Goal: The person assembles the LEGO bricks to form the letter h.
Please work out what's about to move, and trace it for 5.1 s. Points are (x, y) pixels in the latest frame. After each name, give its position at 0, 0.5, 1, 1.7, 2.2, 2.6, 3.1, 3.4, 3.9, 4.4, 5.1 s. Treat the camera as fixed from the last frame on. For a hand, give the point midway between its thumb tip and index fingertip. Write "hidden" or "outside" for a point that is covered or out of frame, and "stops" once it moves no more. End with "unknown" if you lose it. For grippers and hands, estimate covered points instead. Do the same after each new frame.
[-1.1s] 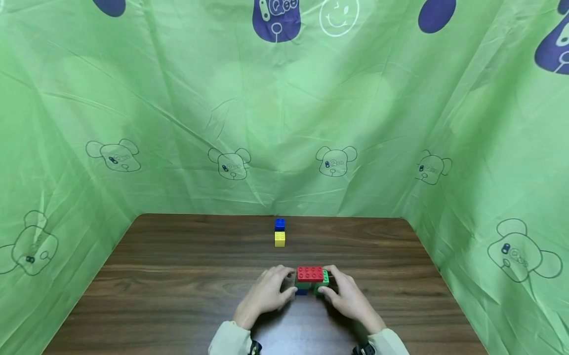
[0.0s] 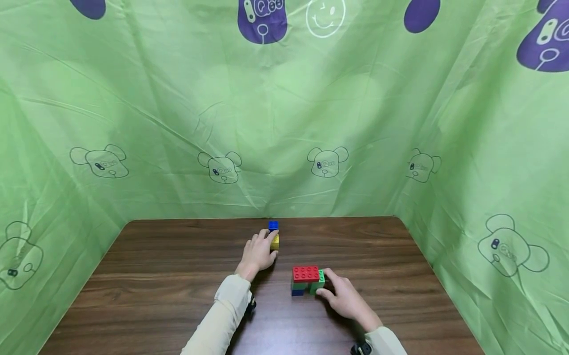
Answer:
yellow square LEGO brick: (276, 242) (276, 241) (276, 240) (288, 224) (300, 261) (302, 264) stops
left hand: (276, 242) (276, 243) (275, 240) (290, 222) (302, 260) (304, 267) (302, 269) (301, 271) (300, 274) (299, 276) (300, 280)

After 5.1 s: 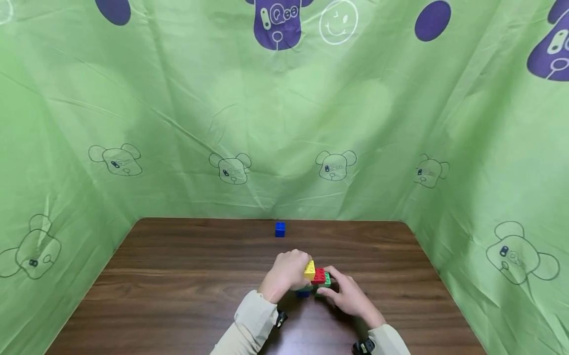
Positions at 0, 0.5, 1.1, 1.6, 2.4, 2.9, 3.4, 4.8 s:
blue square LEGO brick: (280, 230) (280, 230) (280, 230) (280, 230) (283, 231) (283, 221) (293, 216) (309, 259)
left hand: (307, 280) (307, 280) (311, 266) (291, 207) (280, 234) (281, 222) (295, 215) (310, 263)

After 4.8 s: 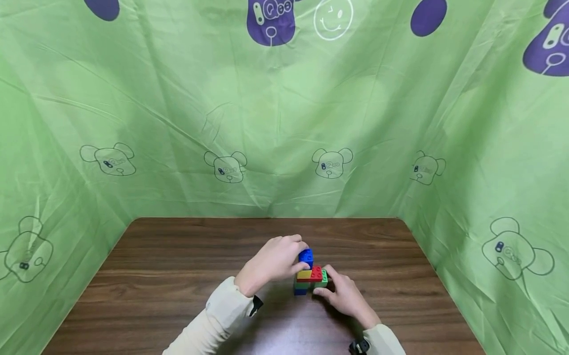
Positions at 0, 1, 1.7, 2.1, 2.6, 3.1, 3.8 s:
yellow square LEGO brick: (304, 274) (304, 274) (304, 274) (303, 273) (297, 259) (285, 252) (285, 256)
blue square LEGO brick: (306, 258) (307, 259) (305, 259) (305, 259) (298, 240) (286, 237) (284, 244)
red, green and blue LEGO arch: (311, 280) (312, 280) (313, 280) (312, 281) (304, 275) (295, 271) (294, 274)
left hand: (307, 262) (306, 267) (302, 274) (299, 278) (292, 266) (281, 263) (281, 269)
right hand: (315, 286) (316, 287) (318, 278) (320, 282) (314, 276) (304, 271) (303, 275)

